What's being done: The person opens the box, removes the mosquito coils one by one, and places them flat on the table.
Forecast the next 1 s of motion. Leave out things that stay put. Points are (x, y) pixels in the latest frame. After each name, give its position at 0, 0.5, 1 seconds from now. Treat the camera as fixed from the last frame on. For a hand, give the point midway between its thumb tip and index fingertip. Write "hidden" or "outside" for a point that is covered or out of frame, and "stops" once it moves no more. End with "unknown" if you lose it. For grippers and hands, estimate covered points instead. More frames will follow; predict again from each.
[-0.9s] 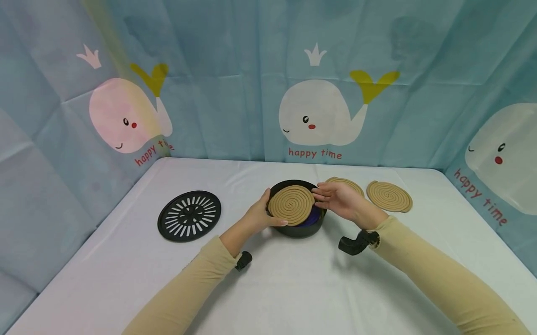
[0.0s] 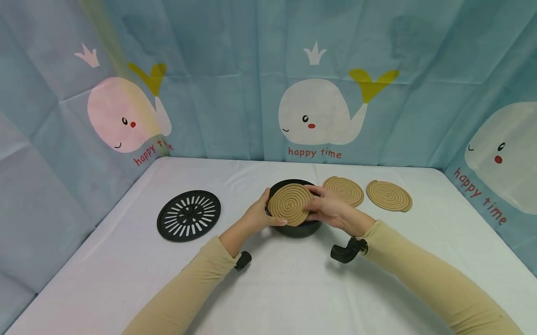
tan mosquito coil: (291, 205) (299, 203) (320, 195)
right hand: (300, 197) (311, 194) (334, 187)

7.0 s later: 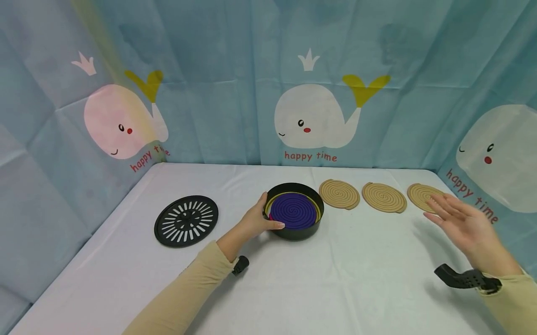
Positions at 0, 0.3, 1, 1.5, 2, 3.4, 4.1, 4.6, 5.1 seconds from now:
right hand: (445, 193) (429, 193) (390, 195) (361, 195) (332, 195) (294, 190) (295, 192) (298, 185) (297, 191)

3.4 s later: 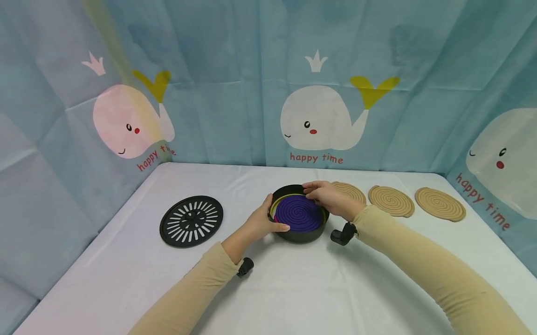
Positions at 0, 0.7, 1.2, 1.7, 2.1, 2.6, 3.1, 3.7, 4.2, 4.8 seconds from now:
purple mosquito coil: (299, 213) (298, 214) (299, 213) (298, 210) (299, 210) (310, 202) (337, 201) (363, 217) (364, 234) (354, 243)
right hand: (300, 192) (301, 194) (304, 187) (302, 193) (303, 196) (319, 186) (345, 186) (371, 198) (366, 214) (355, 224)

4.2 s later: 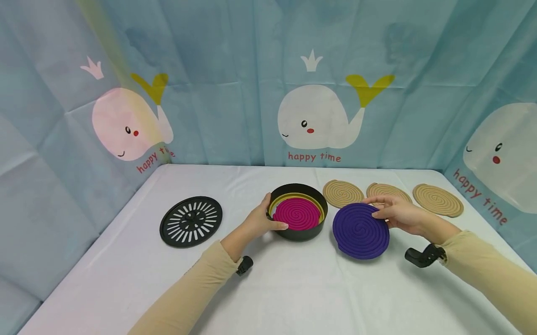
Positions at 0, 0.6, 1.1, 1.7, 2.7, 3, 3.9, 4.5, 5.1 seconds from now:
purple mosquito coil: (361, 231) (352, 240) stops
magenta mosquito coil: (296, 214) (296, 214) (296, 214) (296, 214) (296, 214) (297, 214) (296, 210) (295, 209) (313, 203)
right hand: (363, 211) (353, 221) (358, 216) (347, 196) (300, 192) (298, 195) (300, 188) (299, 196) (322, 186)

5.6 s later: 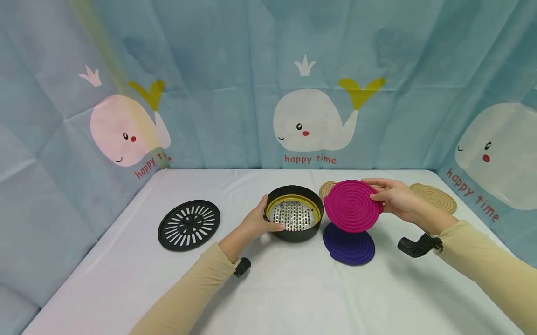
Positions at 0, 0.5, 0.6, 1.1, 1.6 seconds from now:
magenta mosquito coil: (352, 206) (385, 212) (390, 215) (404, 230) (407, 238)
right hand: (361, 189) (391, 196) (396, 198) (409, 215) (418, 221)

